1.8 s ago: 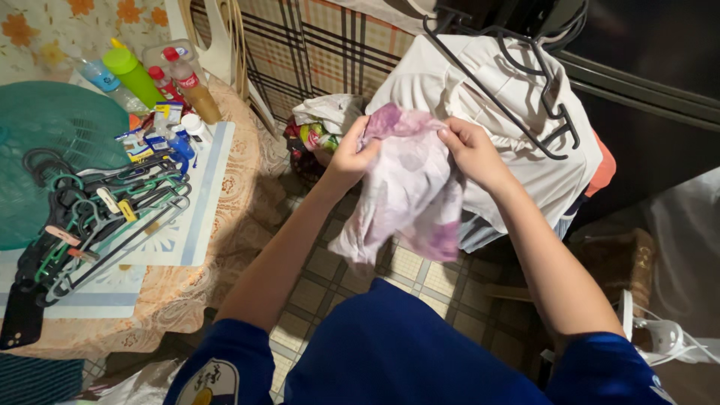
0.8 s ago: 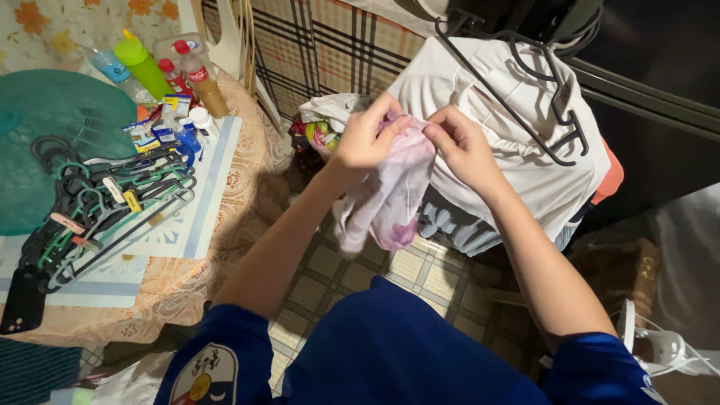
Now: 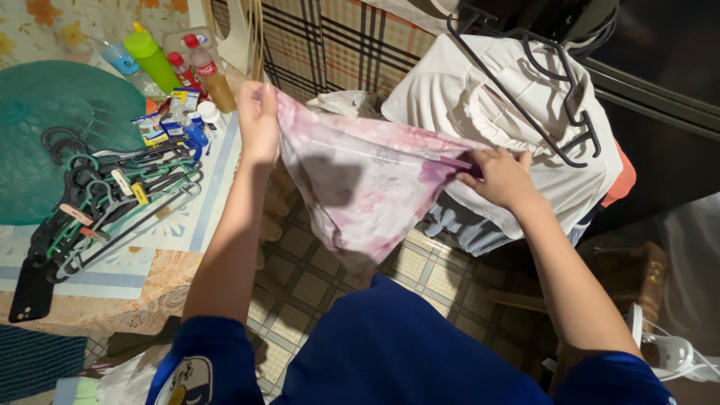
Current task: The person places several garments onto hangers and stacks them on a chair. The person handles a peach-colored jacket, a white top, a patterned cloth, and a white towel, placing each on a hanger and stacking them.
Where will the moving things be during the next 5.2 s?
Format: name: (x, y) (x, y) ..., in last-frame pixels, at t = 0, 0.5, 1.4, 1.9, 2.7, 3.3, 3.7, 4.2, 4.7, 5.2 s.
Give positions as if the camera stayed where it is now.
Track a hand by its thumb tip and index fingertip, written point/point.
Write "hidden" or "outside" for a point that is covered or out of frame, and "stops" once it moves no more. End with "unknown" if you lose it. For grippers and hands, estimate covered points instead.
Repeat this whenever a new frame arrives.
pink and white floral cloth: (362, 178) (372, 195) (396, 184) (345, 184) (428, 165) (444, 142) (456, 101) (487, 84) (513, 81) (499, 92)
black plastic hanger: (531, 82) (531, 82) (531, 82) (531, 82) (531, 82) (531, 82) (531, 82) (570, 53) (599, 86) (564, 124)
left hand: (272, 85)/(274, 92) (321, 177)/(307, 187) (379, 105)/(379, 97) (203, 88)/(200, 83) (435, 109)/(442, 106) (372, 109)/(381, 98) (402, 64)/(416, 61) (461, 49)/(474, 51) (479, 22)/(489, 27) (477, 62)/(505, 38)
right hand: (458, 180)/(472, 159) (488, 144)/(494, 134) (425, 196)/(427, 167) (484, 203)/(491, 198) (455, 185)/(454, 165) (511, 141)/(513, 131) (551, 95)/(539, 93) (589, 58)/(581, 55) (623, 87)/(615, 84) (598, 102)/(614, 100)

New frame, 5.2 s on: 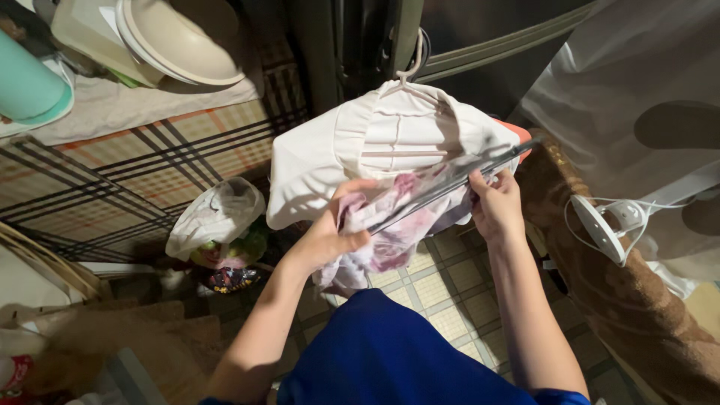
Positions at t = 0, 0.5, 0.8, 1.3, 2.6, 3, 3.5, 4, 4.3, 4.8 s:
pink and white floral cloth: (396, 219) (396, 225) (401, 216) (398, 212) (388, 226) (421, 224) (410, 214) (456, 191) (460, 187) (448, 181)
black plastic hanger: (444, 182) (428, 158) (417, 145) (432, 142) (435, 134) (426, 112) (440, 90) (426, 86) (464, 74) (454, 60)
left hand: (375, 234)/(372, 181) (360, 220)/(366, 188) (360, 201)/(351, 176) (370, 186)/(357, 164) (361, 179)/(359, 180) (351, 151)/(344, 160) (353, 135)/(341, 142) (330, 129)/(325, 136) (382, 131)/(376, 134) (380, 110)/(374, 121)
right hand: (472, 171)/(479, 160) (475, 173)/(480, 167) (526, 178)/(531, 182) (462, 197)/(466, 184) (433, 195)/(429, 183) (463, 316)/(445, 314) (492, 147)/(489, 143) (628, 173)/(625, 178) (508, 190)/(527, 179) (447, 235)/(439, 232)

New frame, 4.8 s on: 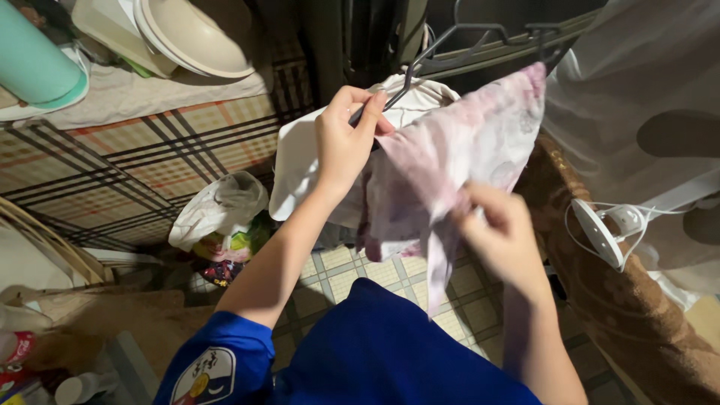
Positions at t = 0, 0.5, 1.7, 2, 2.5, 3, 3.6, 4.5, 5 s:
pink and white floral cloth: (450, 163) (444, 174) (458, 159) (404, 209) (390, 255) (361, 242) (347, 240) (352, 234) (346, 268)
black plastic hanger: (459, 47) (476, 50) (467, 57) (452, 112) (403, 169) (364, 189) (363, 190) (350, 205) (350, 205)
left hand: (383, 93)/(378, 105) (373, 95)/(367, 103) (383, 107)/(377, 115) (356, 130)/(357, 136) (326, 175)/(323, 184) (291, 191)/(290, 197) (287, 217)/(285, 214) (280, 231)/(274, 231) (278, 342)/(270, 348)
right hand: (449, 217)/(440, 214) (561, 107)/(583, 97) (388, 210)/(392, 208) (524, 148)/(561, 124) (468, 182)/(474, 184) (413, 202)/(423, 206) (414, 217)/(423, 214) (415, 239)/(420, 232) (429, 309)/(427, 310)

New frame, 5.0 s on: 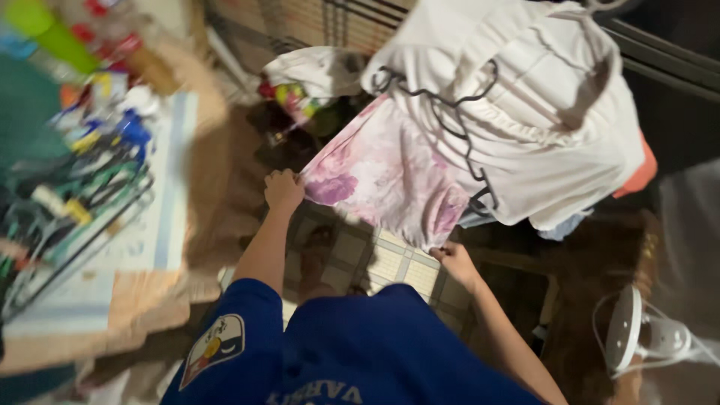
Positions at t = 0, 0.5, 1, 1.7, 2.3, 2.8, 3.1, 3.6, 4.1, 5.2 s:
pink and white floral cloth: (388, 174) (365, 165) (390, 154) stops
white towel: hidden outside outside outside outside (201, 323) (121, 298) (125, 282) (120, 267) (424, 345)
pale blue plastic hanger: (73, 236) (73, 236) (73, 236) (73, 236) (73, 236) (73, 236) (73, 236) (79, 241) (67, 234) (379, 239)
yellow clothespin: (76, 211) (76, 211) (76, 211) (76, 211) (76, 211) (76, 211) (76, 211) (76, 211) (54, 204) (421, 242)
left hand: (300, 177)/(292, 177) (197, 354)/(194, 355) outside outside outside (92, 372)/(86, 356) (57, 319)/(48, 307) (65, 279)/(56, 272) (52, 277)/(49, 271) (331, 233)/(320, 215)
right hand: (431, 247)/(428, 248) (376, 264)/(372, 241) (303, 291)/(308, 284) outside (151, 397)/(137, 384) (254, 264)/(241, 252) (209, 242)/(203, 231) (177, 233)/(165, 222) (169, 219)/(170, 215) (483, 314)/(477, 309)

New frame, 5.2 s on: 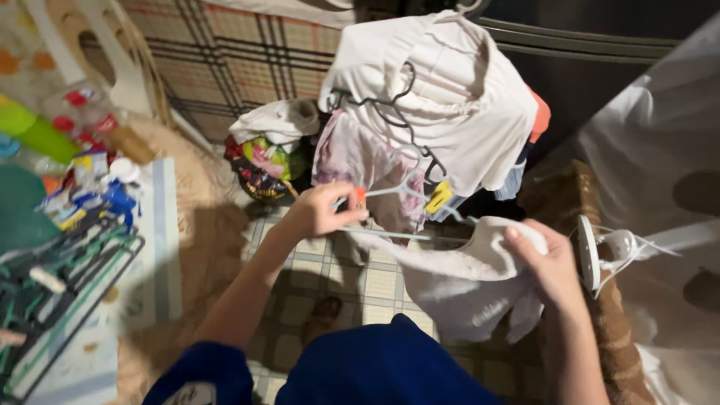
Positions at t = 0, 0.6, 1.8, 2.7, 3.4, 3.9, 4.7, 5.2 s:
white towel: (472, 276) (477, 279) (450, 217) (434, 243) (461, 214) (414, 245) (456, 172) (440, 176)
pale blue plastic hanger: (403, 208) (454, 105) (427, 111) stops
yellow clothespin: (439, 197) (488, 103) (463, 121) stops
left hand: (362, 214)/(348, 203) (408, 100)/(403, 101) (376, 217)/(378, 213) (434, 214)/(443, 212) (384, 193)/(396, 170) (387, 197)/(386, 193) (443, 154)/(439, 156) (437, 142)/(432, 140)
right hand: (511, 234)/(504, 236) (498, 239)/(492, 248) (524, 211)/(514, 189) (478, 256)/(493, 228) (534, 255)/(534, 248) (521, 242)/(521, 238) (494, 149)/(526, 132) (454, 144)/(468, 122)

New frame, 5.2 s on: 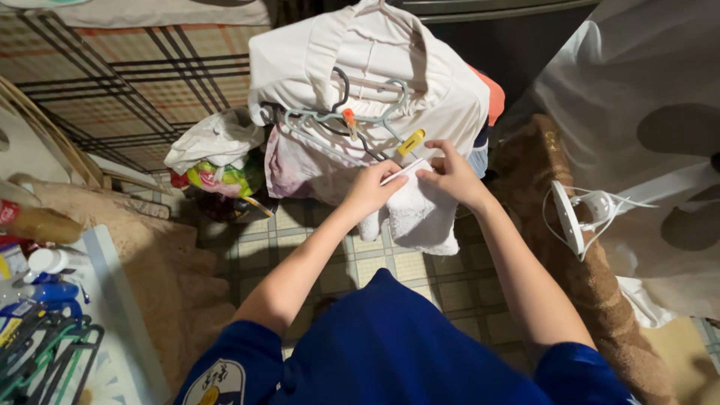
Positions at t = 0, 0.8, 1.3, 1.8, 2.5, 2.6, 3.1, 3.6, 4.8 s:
white towel: (416, 211) (416, 214) (409, 218) (420, 202) (412, 205) (415, 205) (416, 192) (436, 213) (409, 195)
pale blue plastic hanger: (371, 133) (371, 133) (378, 131) (387, 129) (386, 124) stops
yellow clothespin: (411, 142) (420, 150) (458, 170) (452, 147) (474, 195) (483, 195) (483, 205) (519, 222) (423, 130)
left hand: (405, 178)/(399, 177) (406, 168)/(400, 168) (409, 168)/(399, 167) (404, 157)/(398, 153) (409, 150)/(415, 142) (410, 148)/(415, 141) (402, 128)/(414, 122) (392, 139)/(400, 135) (400, 137)/(405, 129)
right hand: (421, 175)/(429, 148) (424, 147)/(428, 145) (445, 170)/(446, 166) (432, 149)/(436, 143) (453, 205)/(460, 196) (464, 201)/(467, 192) (469, 205)/(470, 197) (497, 223)/(496, 223) (421, 124)/(428, 124)

